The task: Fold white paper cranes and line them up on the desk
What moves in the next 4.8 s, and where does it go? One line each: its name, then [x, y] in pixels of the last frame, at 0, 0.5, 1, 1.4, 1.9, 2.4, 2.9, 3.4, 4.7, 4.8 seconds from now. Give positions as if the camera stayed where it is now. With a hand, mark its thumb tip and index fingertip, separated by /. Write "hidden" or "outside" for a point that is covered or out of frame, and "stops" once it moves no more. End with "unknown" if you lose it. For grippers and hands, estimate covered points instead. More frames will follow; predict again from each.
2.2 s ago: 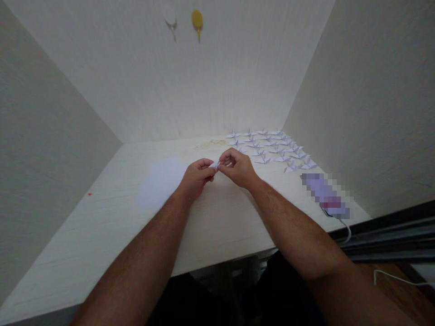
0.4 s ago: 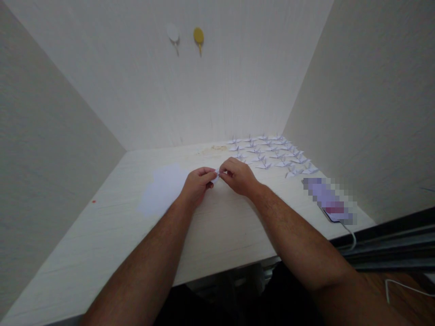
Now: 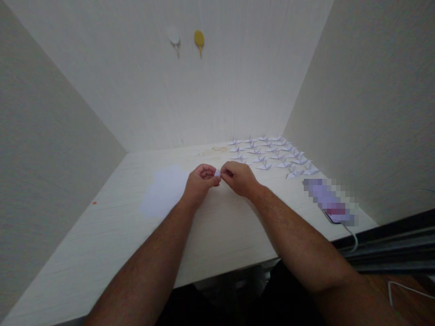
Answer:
left hand: [222, 178]/[215, 172] [223, 178]/[218, 173] [222, 177]/[217, 174] [222, 176]/[217, 173] [218, 174]/[217, 174] stops

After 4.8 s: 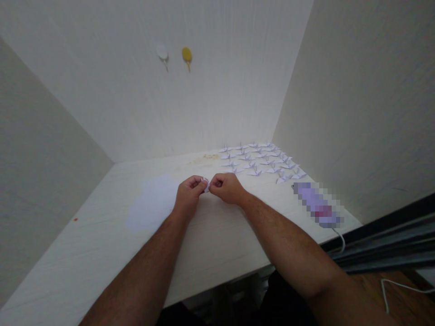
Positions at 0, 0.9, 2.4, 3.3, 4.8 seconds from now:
right hand: [211, 187]/[212, 189] [212, 181]/[214, 179] [213, 183]/[212, 182] [215, 182]/[215, 184] [213, 180]/[213, 180]

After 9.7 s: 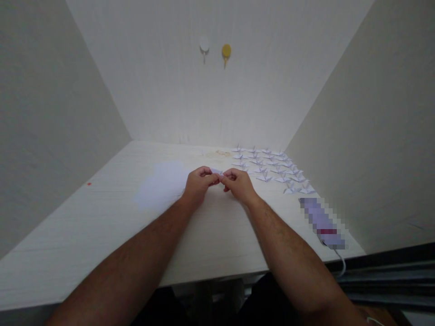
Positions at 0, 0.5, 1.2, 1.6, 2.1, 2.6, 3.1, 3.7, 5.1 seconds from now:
left hand: [221, 176]/[214, 177] [218, 172]/[210, 177] [216, 173]/[210, 177] [214, 171]/[211, 173] [210, 168]/[212, 169] [212, 170]/[212, 172] [213, 171]/[211, 171] [208, 170]/[208, 163] [206, 169]/[208, 168]
right hand: [217, 177]/[222, 180] [221, 175]/[224, 178] [223, 177]/[225, 179] [223, 178]/[225, 179] [224, 181]/[224, 181] [224, 180]/[225, 178] [222, 180]/[224, 181] [222, 187]/[223, 185] [231, 176]/[230, 180]

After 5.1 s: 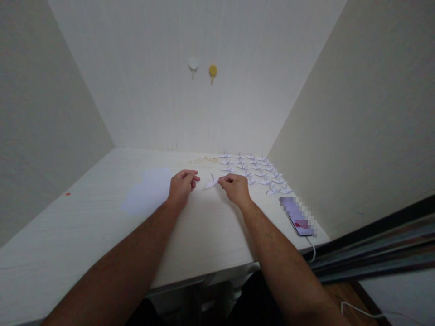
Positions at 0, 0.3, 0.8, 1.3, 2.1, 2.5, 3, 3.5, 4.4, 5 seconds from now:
white paper crane: [213, 183] [234, 186] [232, 184] [231, 184] [226, 175] [205, 157] [205, 156] stops
left hand: [196, 174]/[197, 173] [198, 175]/[200, 175] [201, 176]/[201, 177] [201, 176]/[201, 177] [202, 177]/[203, 179] [200, 178]/[202, 183] [199, 179]/[203, 183] [199, 179]/[203, 183] [193, 176]/[195, 181] [190, 177]/[193, 181]
right hand: [219, 180]/[219, 184] [243, 185]/[240, 189] [240, 185]/[238, 187] [239, 185]/[238, 187] [234, 174]/[233, 177] [213, 158]/[212, 158] [214, 157]/[215, 157] [214, 156]/[214, 157] [198, 174]/[199, 175] [193, 175]/[194, 177]

